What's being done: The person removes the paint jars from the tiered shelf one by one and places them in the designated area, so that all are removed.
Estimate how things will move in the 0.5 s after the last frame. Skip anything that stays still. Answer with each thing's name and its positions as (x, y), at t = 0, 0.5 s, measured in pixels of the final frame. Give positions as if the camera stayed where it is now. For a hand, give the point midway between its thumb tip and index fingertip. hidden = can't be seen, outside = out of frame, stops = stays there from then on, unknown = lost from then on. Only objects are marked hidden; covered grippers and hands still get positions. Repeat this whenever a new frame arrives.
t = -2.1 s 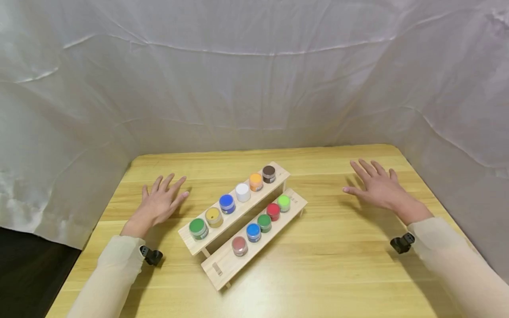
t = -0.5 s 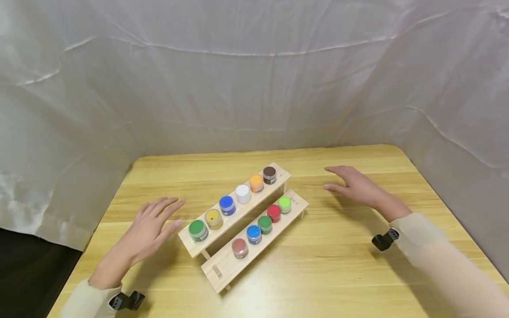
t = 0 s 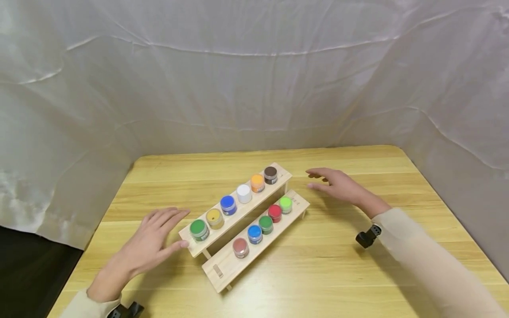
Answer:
right hand: (308, 177) (293, 173)

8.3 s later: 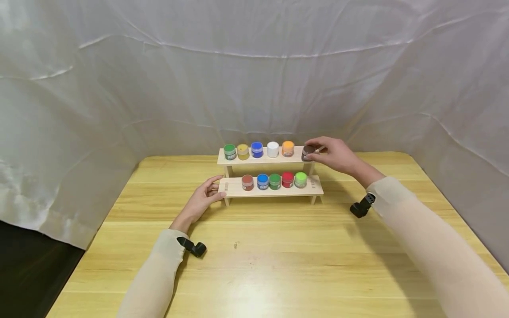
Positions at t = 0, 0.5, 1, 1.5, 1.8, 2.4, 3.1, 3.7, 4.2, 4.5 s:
dark brown paint jar: hidden (317, 158) (324, 172) (326, 188) (327, 195) (323, 214) stops

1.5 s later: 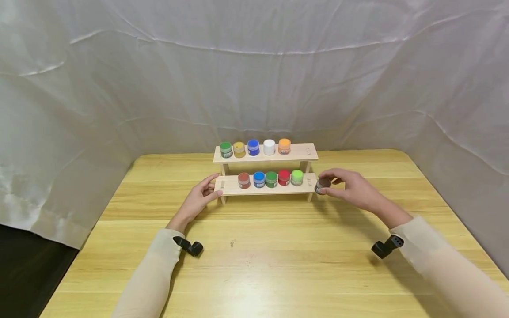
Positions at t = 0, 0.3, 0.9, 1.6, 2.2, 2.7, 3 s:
dark brown paint jar: (322, 185) (323, 193) (319, 211) stops
right hand: (320, 185) (321, 192) (319, 210) (319, 204) (310, 178) (300, 159) (295, 152)

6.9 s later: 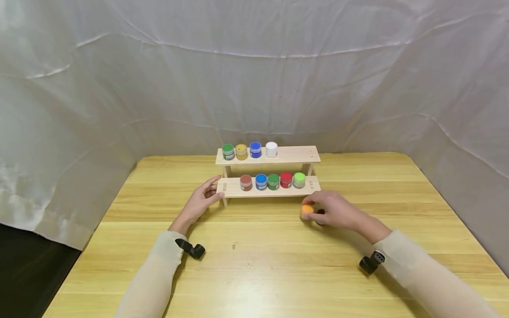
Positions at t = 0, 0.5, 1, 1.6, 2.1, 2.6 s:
right hand: (305, 212) (304, 215) (305, 210) (300, 189) (293, 174) (287, 159)

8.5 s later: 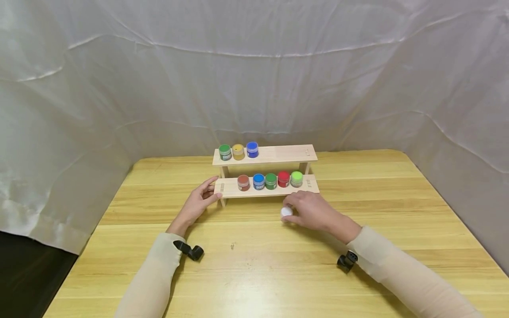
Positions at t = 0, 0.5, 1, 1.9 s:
right hand: (285, 214) (286, 208) (281, 195) (267, 168)

